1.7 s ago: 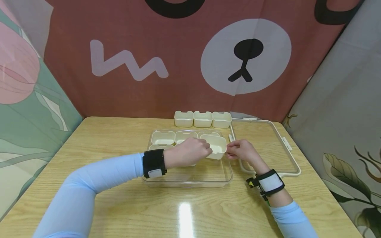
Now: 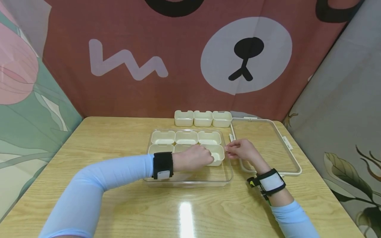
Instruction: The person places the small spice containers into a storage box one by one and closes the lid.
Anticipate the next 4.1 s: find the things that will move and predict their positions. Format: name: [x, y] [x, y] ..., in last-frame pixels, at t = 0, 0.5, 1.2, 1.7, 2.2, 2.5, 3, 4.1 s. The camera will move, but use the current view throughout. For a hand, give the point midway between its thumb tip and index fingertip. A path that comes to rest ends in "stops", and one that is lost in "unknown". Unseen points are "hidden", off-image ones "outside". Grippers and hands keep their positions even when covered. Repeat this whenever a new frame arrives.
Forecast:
left hand: [205, 160] [206, 160] [207, 162] [203, 161] [203, 160] [204, 160] [205, 158] [194, 129]

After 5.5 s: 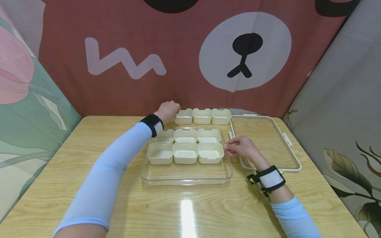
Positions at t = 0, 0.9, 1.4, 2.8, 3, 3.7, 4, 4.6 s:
small cream spice container: [184, 116] [183, 117] [183, 117] [183, 104] [184, 103] [181, 113] [178, 116] [177, 129]
left hand: [178, 114] [176, 116] [178, 113] [173, 106] [172, 105] [170, 117] [168, 120] [165, 134]

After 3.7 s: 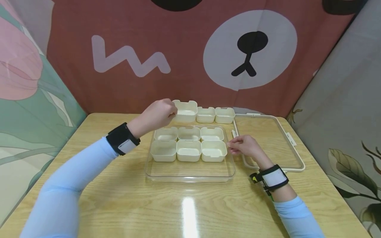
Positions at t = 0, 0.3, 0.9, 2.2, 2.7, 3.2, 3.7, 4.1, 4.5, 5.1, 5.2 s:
small cream spice container: [185, 111] [182, 114] [181, 126] [169, 159] [165, 162] [164, 165] stops
left hand: [174, 115] [172, 118] [169, 131] [158, 164] [154, 169] [153, 170] [151, 173] stops

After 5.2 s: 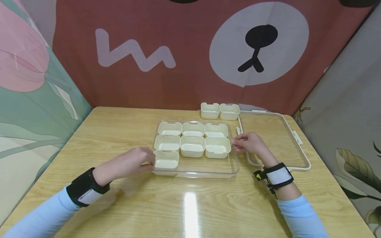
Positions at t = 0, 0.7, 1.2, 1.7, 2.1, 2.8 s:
left hand: [155, 168] [165, 153] [185, 130] [198, 117] [205, 107] [206, 105]

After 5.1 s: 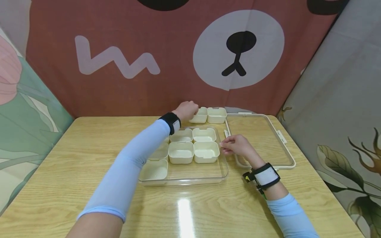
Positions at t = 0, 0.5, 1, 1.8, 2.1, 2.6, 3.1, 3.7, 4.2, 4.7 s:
small cream spice container: [199, 115] [199, 111] [197, 108] [197, 109] [196, 112] [194, 116] [187, 125] [180, 140] [180, 157] [182, 164]
left hand: [195, 116] [192, 110] [189, 109] [191, 112] [191, 116] [186, 121] [177, 131] [169, 147] [165, 164] [167, 172]

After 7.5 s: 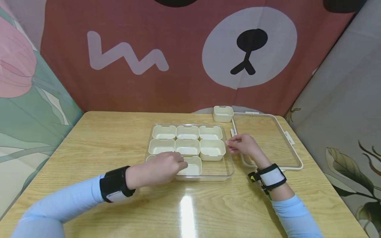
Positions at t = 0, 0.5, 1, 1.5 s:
left hand: [180, 167] [191, 141] [202, 121] [210, 111]

